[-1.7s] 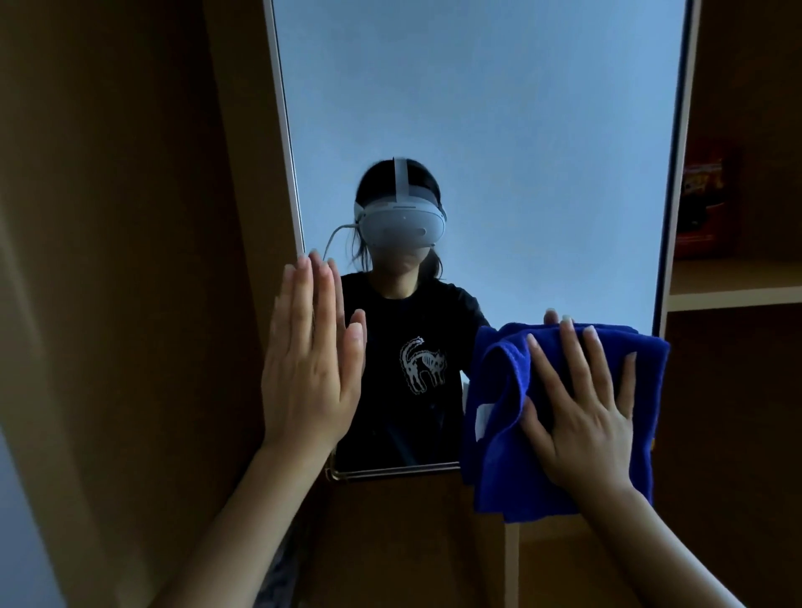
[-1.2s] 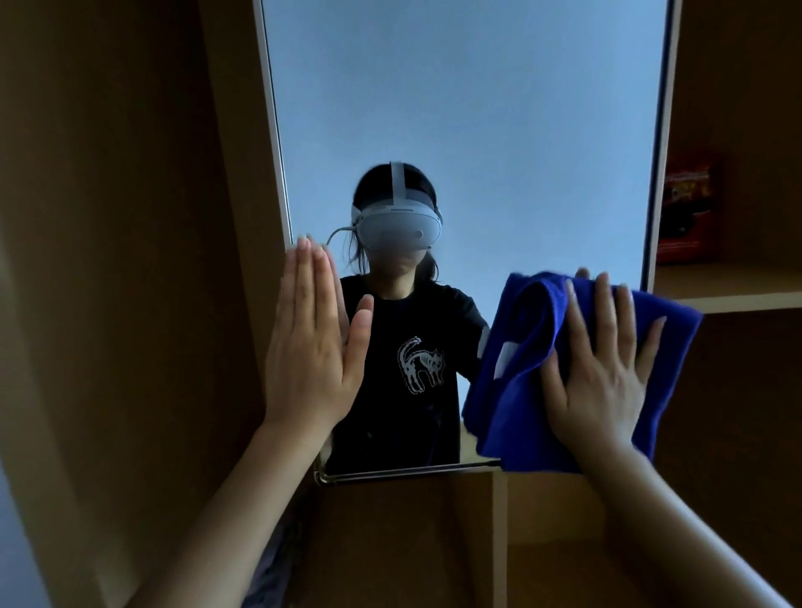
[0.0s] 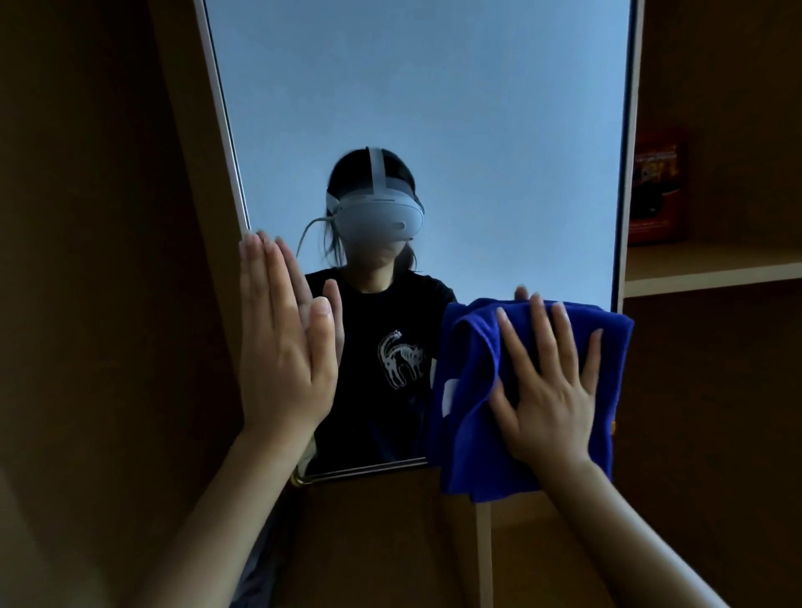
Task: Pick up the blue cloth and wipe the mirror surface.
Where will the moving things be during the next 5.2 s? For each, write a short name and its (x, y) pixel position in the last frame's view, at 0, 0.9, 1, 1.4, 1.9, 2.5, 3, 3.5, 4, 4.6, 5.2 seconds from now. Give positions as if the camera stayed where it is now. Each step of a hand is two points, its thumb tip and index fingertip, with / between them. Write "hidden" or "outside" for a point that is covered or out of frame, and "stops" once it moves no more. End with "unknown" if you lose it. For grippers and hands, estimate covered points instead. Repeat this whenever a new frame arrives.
blue cloth: (529, 396) (517, 375) (515, 373) (515, 328) (527, 391) (531, 340) (521, 73) outside outside outside outside
left hand: (314, 297)/(263, 243) (481, 409)/(488, 354) (496, 380)/(495, 317) (502, 327)/(479, 255) (490, 323)/(474, 296) (513, 290)/(487, 306) (480, 91)/(444, 100) outside outside outside outside
right hand: (486, 369)/(501, 304) (498, 354)/(506, 295) (494, 346)/(498, 285) (500, 295)/(504, 235) (510, 360)/(516, 303) (517, 332)/(518, 278) outside/(453, 41) outside outside outside outside

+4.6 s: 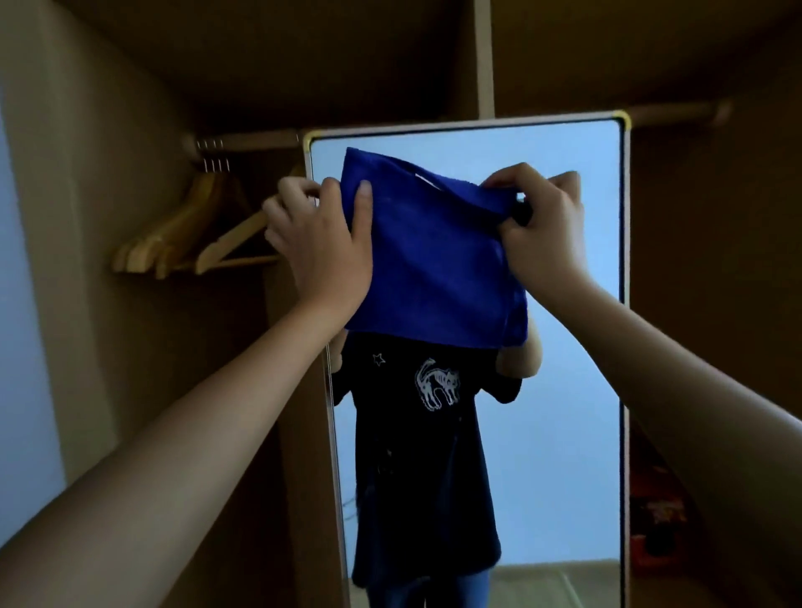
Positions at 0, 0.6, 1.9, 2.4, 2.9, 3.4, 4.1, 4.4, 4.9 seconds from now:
blue cloth: (432, 255) (417, 203) (458, 215) (524, 232) (547, 199) (550, 389) (535, 431) (535, 552) (546, 535)
left hand: (361, 186)/(342, 206) (340, 144)/(326, 156) (430, 199)/(417, 150) (508, 221)/(485, 170) (529, 186)/(509, 133) (530, 383)/(511, 333) (521, 433)/(500, 384) (522, 560)/(505, 510) (534, 543)/(513, 491)
right hand: (520, 225)/(486, 186) (439, 145)/(451, 100) (437, 194)/(440, 139) (514, 209)/(517, 156) (541, 175)/(542, 123) (538, 370)/(537, 322) (527, 417)/(526, 372) (523, 537)/(525, 491) (540, 522)/(539, 477)

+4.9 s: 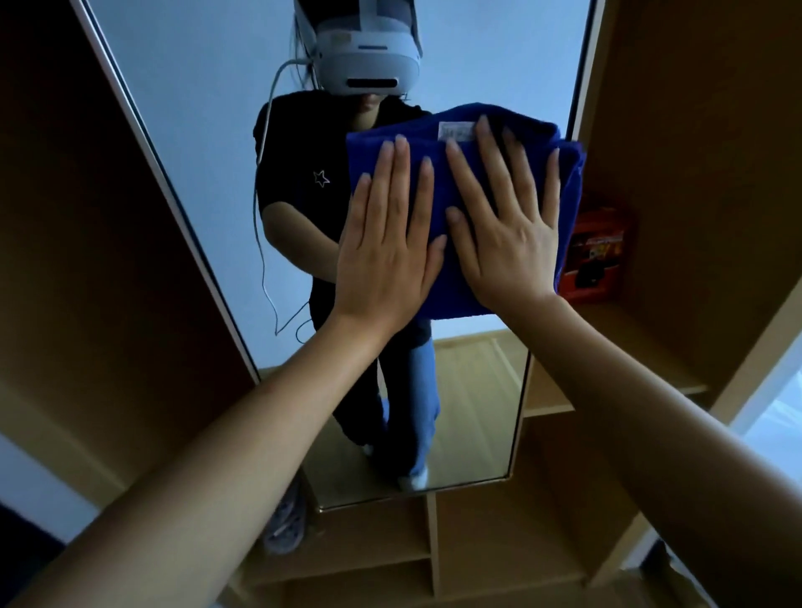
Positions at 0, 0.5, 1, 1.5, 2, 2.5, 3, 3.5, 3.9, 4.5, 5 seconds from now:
blue cloth: (461, 213) (463, 370) (458, 417) (457, 474) (430, 453) (419, 474) (362, 418) (377, 459) (378, 454) (359, 478) (346, 443)
left hand: (445, 222)/(419, 155) (449, 372)/(437, 336) (445, 417)/(434, 386) (446, 471)/(436, 446) (417, 455)/(404, 426) (403, 470)/(392, 447) (337, 421)/(316, 391) (354, 457)/(336, 432) (287, 451)/(320, 445) (267, 463)/(306, 438) (251, 445)/(293, 419)
right hand: (455, 200)/(459, 142) (457, 357)/(462, 320) (455, 404)/(459, 369) (453, 460)/(457, 432) (427, 439)/(429, 409) (411, 459)/(414, 431) (349, 409)/(341, 379) (357, 455)/(349, 429) (340, 458)/(345, 421) (313, 492)/(305, 459) (295, 452)/(289, 413)

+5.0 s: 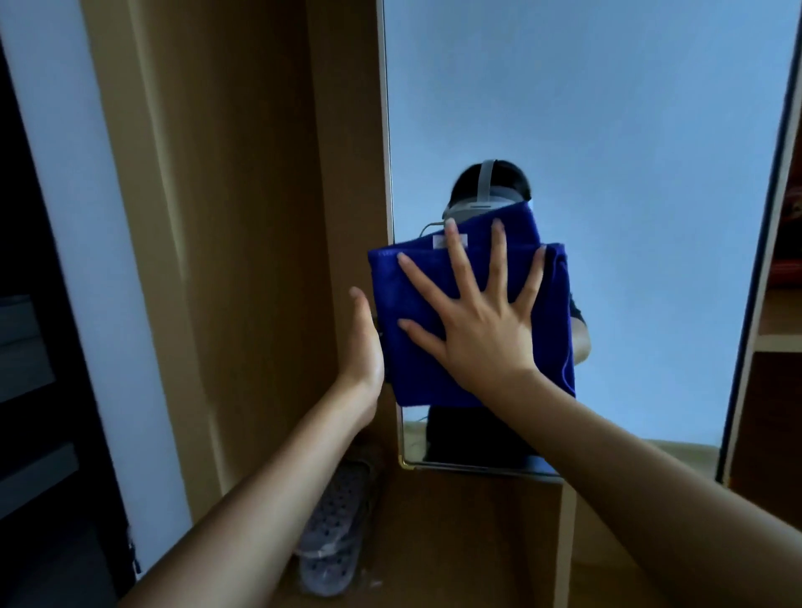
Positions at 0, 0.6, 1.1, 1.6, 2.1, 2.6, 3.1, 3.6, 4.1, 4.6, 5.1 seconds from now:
blue cloth: (474, 313) (481, 13) outside outside outside outside outside outside outside outside outside
left hand: (357, 287)/(404, 293) (351, 9)/(404, 30) outside outside outside outside outside outside outside outside outside
right hand: (404, 315)/(412, 246) (399, 41)/outside outside outside outside outside outside outside outside outside outside

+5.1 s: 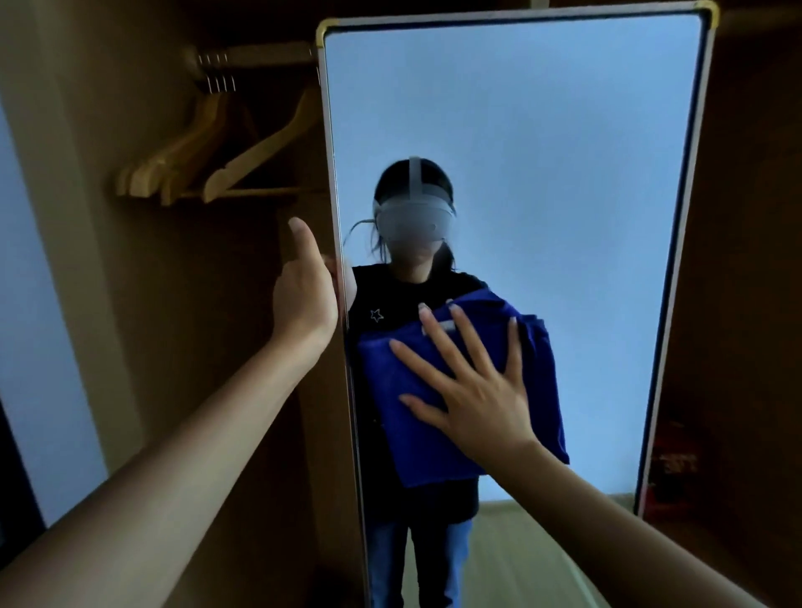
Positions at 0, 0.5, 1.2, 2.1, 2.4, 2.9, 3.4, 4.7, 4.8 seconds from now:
blue cloth: (461, 389) (445, 319) (528, 339) (613, 462) (632, 223) (527, 453) (502, 224) (526, 479) (505, 524)
left hand: (290, 208)/(345, 260) (306, 216)/(344, 275) (321, 244)/(357, 275) (354, 288)/(348, 294) (353, 287)/(355, 293) (356, 287)/(354, 294) (324, 274)/(361, 298) (494, 418)/(485, 406) (494, 453)/(485, 433)
right hand: (408, 396)/(399, 336) (384, 306)/(392, 244) (475, 312)/(500, 255) (553, 447)/(561, 393) (579, 201)/(602, 140) (470, 461)/(462, 408) (449, 204)/(458, 143) (488, 454)/(519, 383) (495, 495)/(519, 421)

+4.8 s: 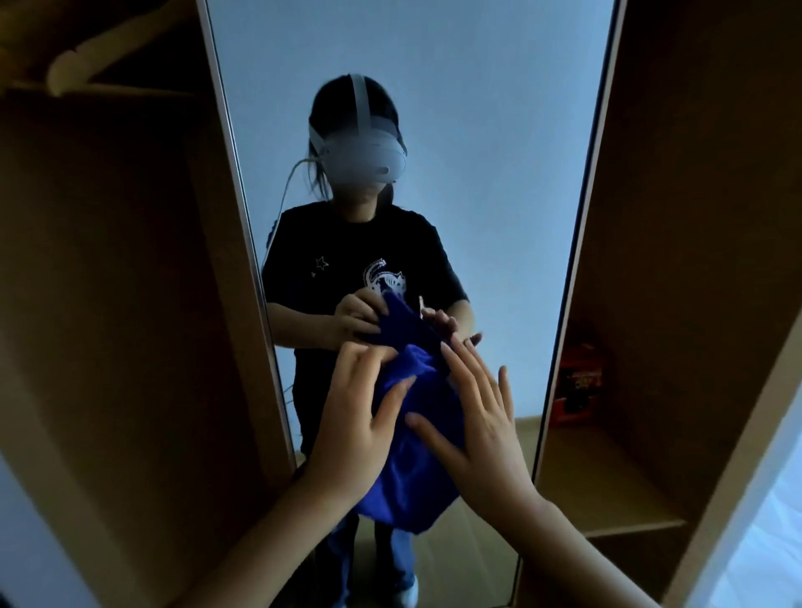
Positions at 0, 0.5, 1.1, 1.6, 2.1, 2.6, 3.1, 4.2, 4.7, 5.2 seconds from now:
blue cloth: (420, 436) (356, 505) (435, 337) (434, 232) outside outside outside outside outside outside
left hand: (411, 373)/(403, 355) (344, 430)/(349, 413) (388, 289)/(375, 267) (364, 165)/(353, 139) outside outside outside outside outside outside
right hand: (410, 411)/(438, 342) (373, 506)/(384, 470) (465, 314)/(476, 290) (468, 184)/(475, 155) outside outside outside outside outside outside

